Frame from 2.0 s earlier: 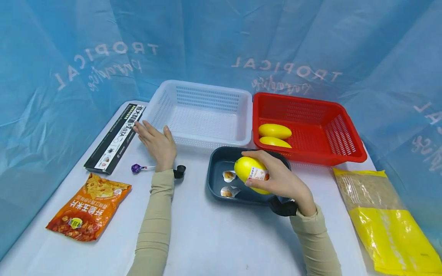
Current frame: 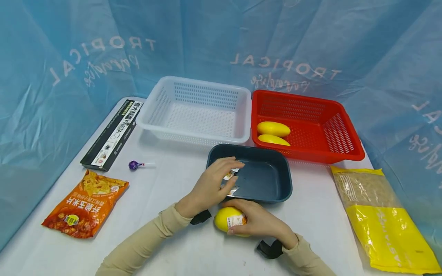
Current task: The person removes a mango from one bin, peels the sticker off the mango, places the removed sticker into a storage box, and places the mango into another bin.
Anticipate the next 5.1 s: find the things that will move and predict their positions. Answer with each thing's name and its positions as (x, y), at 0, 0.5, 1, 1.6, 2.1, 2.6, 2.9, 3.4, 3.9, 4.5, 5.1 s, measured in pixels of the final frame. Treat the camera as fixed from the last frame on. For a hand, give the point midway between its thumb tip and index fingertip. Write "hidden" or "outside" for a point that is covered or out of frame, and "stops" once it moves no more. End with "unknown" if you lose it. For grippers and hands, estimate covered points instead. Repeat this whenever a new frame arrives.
white and orange fruit sticker: (237, 222) (242, 222) (247, 228) (247, 228) (243, 225) (245, 225) (245, 225) (242, 230) (233, 229) (231, 233) (228, 231)
left hand: (235, 172) (247, 196) (253, 214) (253, 216) (251, 209) (252, 211) (248, 210) (251, 219) (234, 220) (221, 223) (217, 225)
right hand: (220, 217) (233, 220) (237, 225) (238, 221) (238, 221) (238, 221) (237, 221) (235, 219) (236, 222) stops

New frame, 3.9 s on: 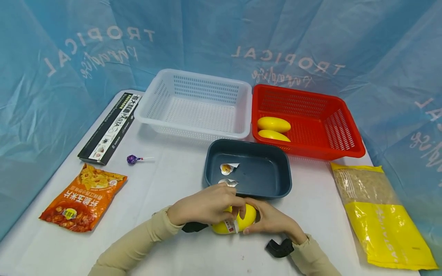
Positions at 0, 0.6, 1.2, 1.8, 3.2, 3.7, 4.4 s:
white and orange fruit sticker: (232, 225) (230, 229) (227, 227) (209, 217) (247, 169) (249, 177) (249, 176)
left hand: (233, 215) (220, 219) (216, 221) (203, 202) (246, 175) (250, 180) (251, 177)

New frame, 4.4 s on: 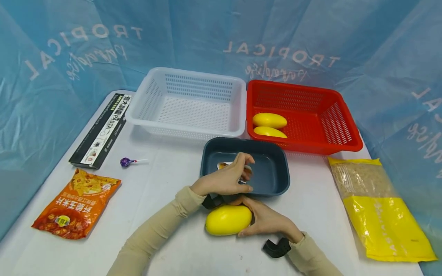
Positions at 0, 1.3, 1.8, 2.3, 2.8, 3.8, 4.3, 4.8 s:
left hand: (247, 176) (246, 177) (248, 174) (247, 176) (240, 194) (231, 217) (227, 221) (226, 221)
right hand: (229, 218) (229, 218) (229, 218) (229, 217) (227, 218) (245, 217) (252, 200) (271, 152)

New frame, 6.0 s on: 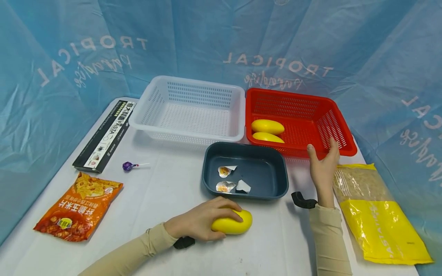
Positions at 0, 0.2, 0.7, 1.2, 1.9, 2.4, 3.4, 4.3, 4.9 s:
yellow mango: (231, 222) (233, 224) (237, 225) (241, 194) (252, 169) (260, 149) (269, 124) (277, 106) (272, 107)
left hand: (228, 227) (230, 230) (234, 230) (238, 200) (248, 177) (255, 156) (266, 122) (274, 100) (271, 101)
right hand: (315, 142) (318, 143) (330, 146) stops

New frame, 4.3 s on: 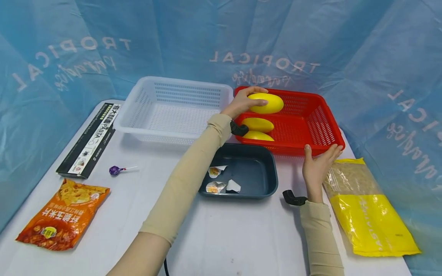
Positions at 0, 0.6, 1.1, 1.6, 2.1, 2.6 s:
yellow mango: (264, 103) (260, 106) (260, 106) (262, 110) stops

